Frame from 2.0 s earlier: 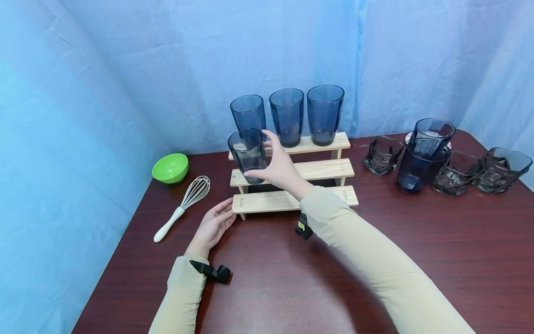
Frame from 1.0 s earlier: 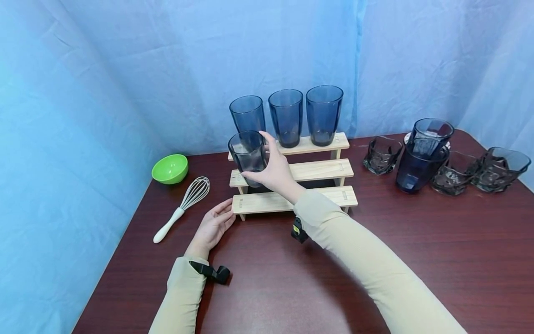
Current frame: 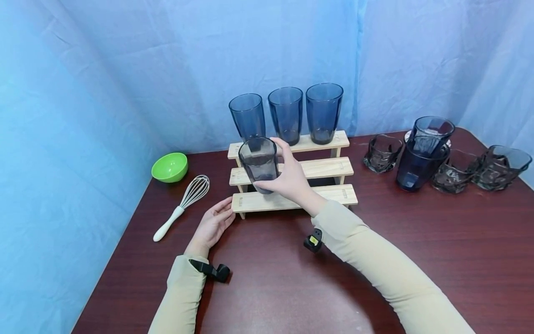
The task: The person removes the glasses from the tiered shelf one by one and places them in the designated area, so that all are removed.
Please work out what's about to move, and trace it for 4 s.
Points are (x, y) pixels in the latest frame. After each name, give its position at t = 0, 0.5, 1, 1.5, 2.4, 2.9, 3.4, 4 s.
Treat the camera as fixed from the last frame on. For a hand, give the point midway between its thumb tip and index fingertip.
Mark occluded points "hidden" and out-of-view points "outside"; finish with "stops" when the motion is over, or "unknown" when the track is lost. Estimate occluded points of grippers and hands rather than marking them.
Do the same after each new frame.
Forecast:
medium smoky blue glass: (260, 164) (271, 183) (293, 189) (326, 191) (376, 180) (379, 181) (376, 176) (374, 170)
right hand: (267, 160) (277, 179) (300, 184) (333, 186) (382, 172) (386, 170) (384, 166) (381, 163)

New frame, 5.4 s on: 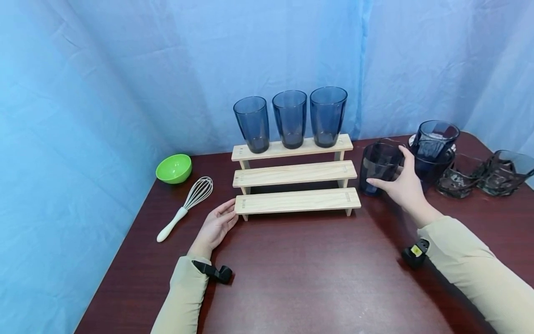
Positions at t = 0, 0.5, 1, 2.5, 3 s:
right hand: (388, 161) (398, 162) (403, 165) (351, 129) (344, 111)

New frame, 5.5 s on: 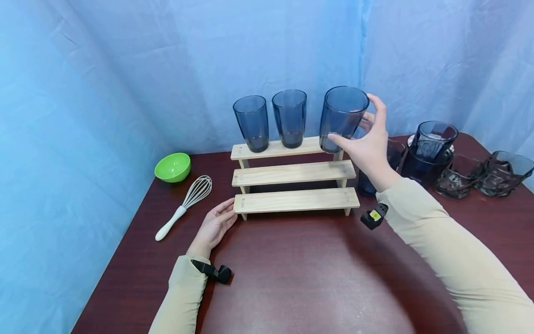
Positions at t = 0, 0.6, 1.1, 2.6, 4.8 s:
tall blue glass: hidden (367, 130) (393, 155) (479, 196) (484, 194)

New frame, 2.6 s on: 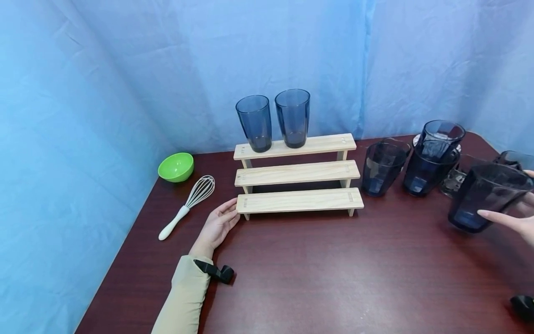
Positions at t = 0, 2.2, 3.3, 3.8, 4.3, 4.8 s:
right hand: (508, 189) (500, 165) (401, 162) (365, 145) (353, 126) unknown

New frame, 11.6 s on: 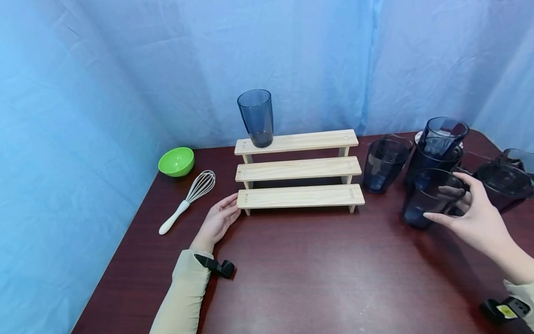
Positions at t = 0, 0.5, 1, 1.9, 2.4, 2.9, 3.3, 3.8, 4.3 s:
tall blue glass: (431, 199) (434, 198) (439, 195) stops
right hand: (441, 190) (446, 191) (452, 188) (458, 189) (473, 178) (438, 166) (395, 153) (351, 138) unknown

